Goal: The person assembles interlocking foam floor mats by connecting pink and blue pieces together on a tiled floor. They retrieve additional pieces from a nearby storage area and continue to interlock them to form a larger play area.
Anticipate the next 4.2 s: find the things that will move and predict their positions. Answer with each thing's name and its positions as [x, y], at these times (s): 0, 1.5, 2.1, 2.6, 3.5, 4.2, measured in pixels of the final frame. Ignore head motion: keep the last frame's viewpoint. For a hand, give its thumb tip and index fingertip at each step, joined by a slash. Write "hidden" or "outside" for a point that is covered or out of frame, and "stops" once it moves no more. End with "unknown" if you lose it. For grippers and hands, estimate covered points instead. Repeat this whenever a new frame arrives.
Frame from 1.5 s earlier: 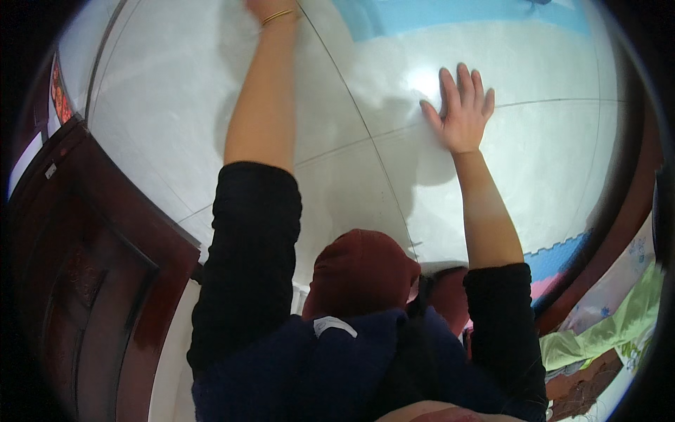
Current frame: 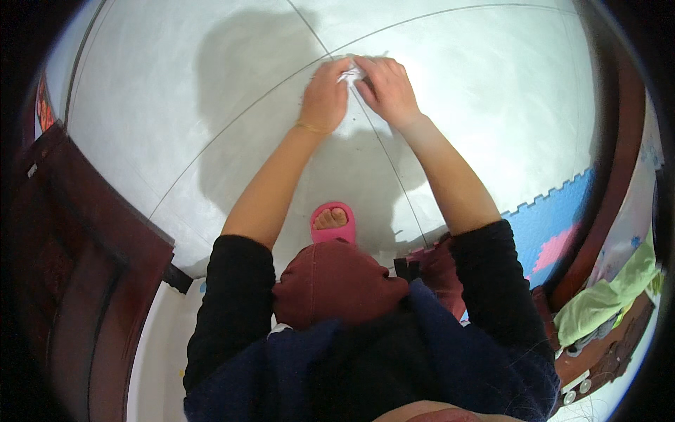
crumpled white wipe: [350, 74] [359, 100] [331, 105] [307, 111] [333, 153] [275, 207]
left hand: [346, 83]/[352, 65] [338, 107]/[351, 104] [265, 4]/outside [290, 132]/[305, 122] [327, 164]/[327, 152] [275, 213]/[272, 208]
right hand: [362, 81]/[351, 61] [374, 116]/[369, 108] outside [334, 116]/[320, 110] [330, 133]/[322, 135] [266, 202]/[265, 200]

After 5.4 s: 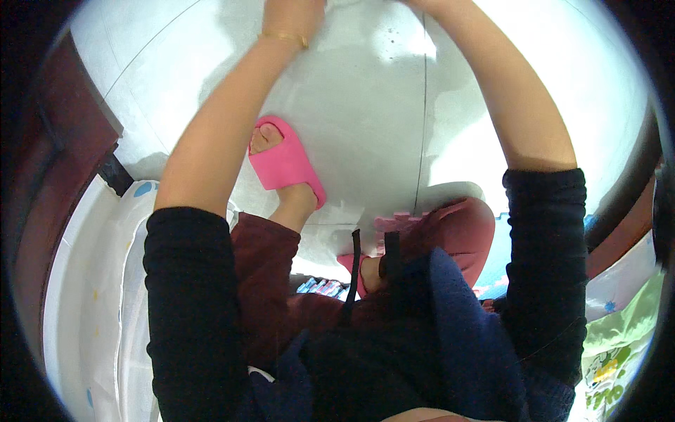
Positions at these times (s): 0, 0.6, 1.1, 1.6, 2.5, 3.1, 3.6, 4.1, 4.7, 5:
crumpled white wipe: hidden [376, 43] [387, 35] [397, 27] [358, 54] [407, 99] [392, 110] [379, 93] [387, 115] [392, 96]
left hand: outside [360, 58]/[362, 37] outside [370, 34]/[370, 29] [336, 66]/[350, 60] [386, 106]/[402, 101] [385, 105]/[398, 99] [367, 93]/[380, 84] [384, 104]/[395, 102] [378, 102]/[387, 99]
right hand: outside [402, 36]/[387, 24] outside [423, 32]/[413, 23] [360, 49]/[357, 44] [425, 97]/[414, 89] [394, 117]/[400, 106] [379, 112]/[384, 99] [386, 117]/[397, 114] [396, 118]/[398, 109]

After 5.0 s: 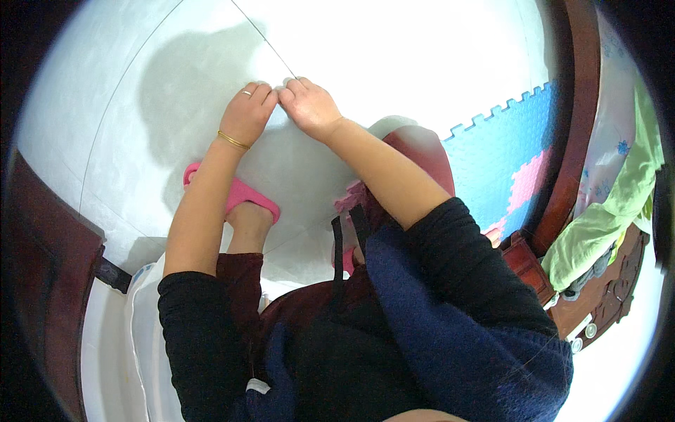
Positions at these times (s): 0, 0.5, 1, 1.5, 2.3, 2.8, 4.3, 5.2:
crumpled white wipe: [271, 90] [263, 60] [266, 105] [282, 109] [305, 114] hidden [345, 5] [304, 65]
left hand: [267, 102]/[272, 95] [257, 66]/[254, 63] [257, 111]/[260, 107] [271, 139]/[268, 140] [146, 234]/[145, 226] [157, 234]/[158, 222] [168, 246]/[170, 234] [168, 233]/[170, 221]
right hand: [288, 105]/[286, 98] [271, 56]/[270, 57] [279, 107]/[277, 105] [281, 147]/[278, 140] [321, 128]/[312, 121] [263, 27]/[268, 25] [348, 6]/[351, 4] [298, 170]/[295, 165]

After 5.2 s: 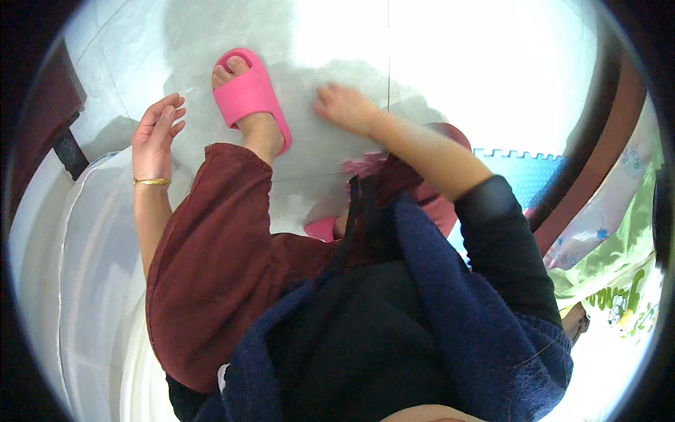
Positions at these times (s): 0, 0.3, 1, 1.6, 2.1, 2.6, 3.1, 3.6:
crumpled white wipe: [395, 26] [372, 37] [374, 51] [437, 87] [477, 152] [484, 305] [430, 384] [443, 389]
left hand: [169, 107]/[176, 97] [166, 111]/[174, 99] [177, 95]/[185, 83] [219, 48]/[229, 38] outside outside [468, 91]/[460, 87] [572, 186]/[571, 163]
right hand: [327, 113]/[326, 108] [379, 51]/[371, 42] [381, 64]/[378, 53] [435, 72]/[433, 67] [464, 125]/[463, 120] [486, 296]/[488, 295] [427, 386]/[425, 383] [409, 401]/[411, 402]

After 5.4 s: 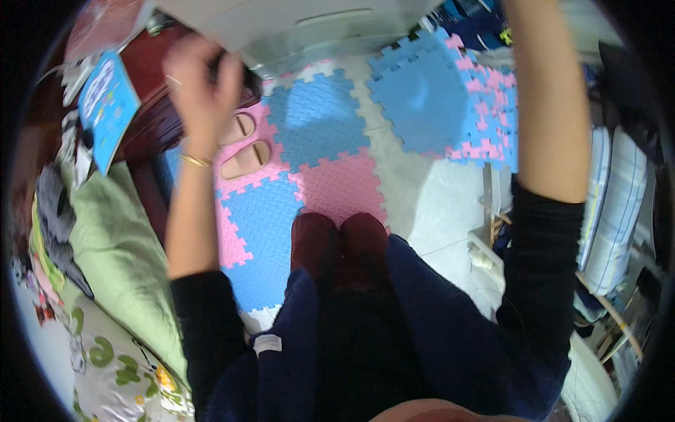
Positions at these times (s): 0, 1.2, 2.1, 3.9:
stack of blue and pink foam mats: [435, 97] [435, 97] [434, 122] [316, 146]
left hand: [232, 54]/[220, 38] [328, 183]/[333, 163] [334, 185]/[334, 163] [332, 155]/[326, 132]

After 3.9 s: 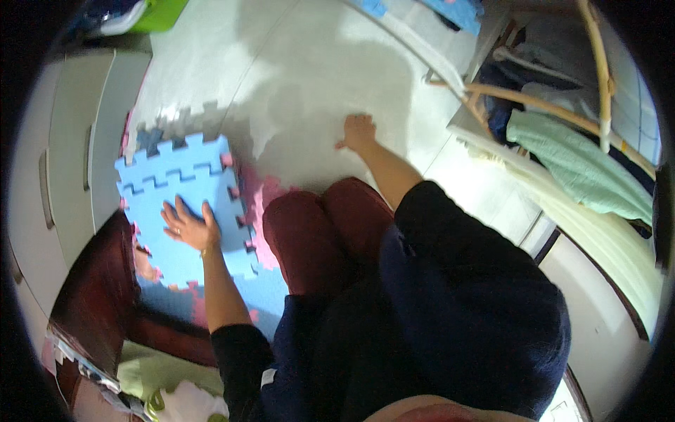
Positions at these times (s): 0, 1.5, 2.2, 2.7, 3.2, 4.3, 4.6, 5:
blue foam mat tile: hidden outside outside outside outside outside [443, 1] outside
left hand: [205, 207]/[177, 200] [170, 178]/[154, 187] [177, 173]/[160, 181] [173, 182]/[155, 191] [177, 175]/[159, 184] [180, 168]/[161, 174] [175, 168]/[157, 174] [172, 169]/[154, 178]
right hand: [337, 154]/[353, 127] outside outside outside outside outside [469, 16]/[459, 10] outside/[479, 3]

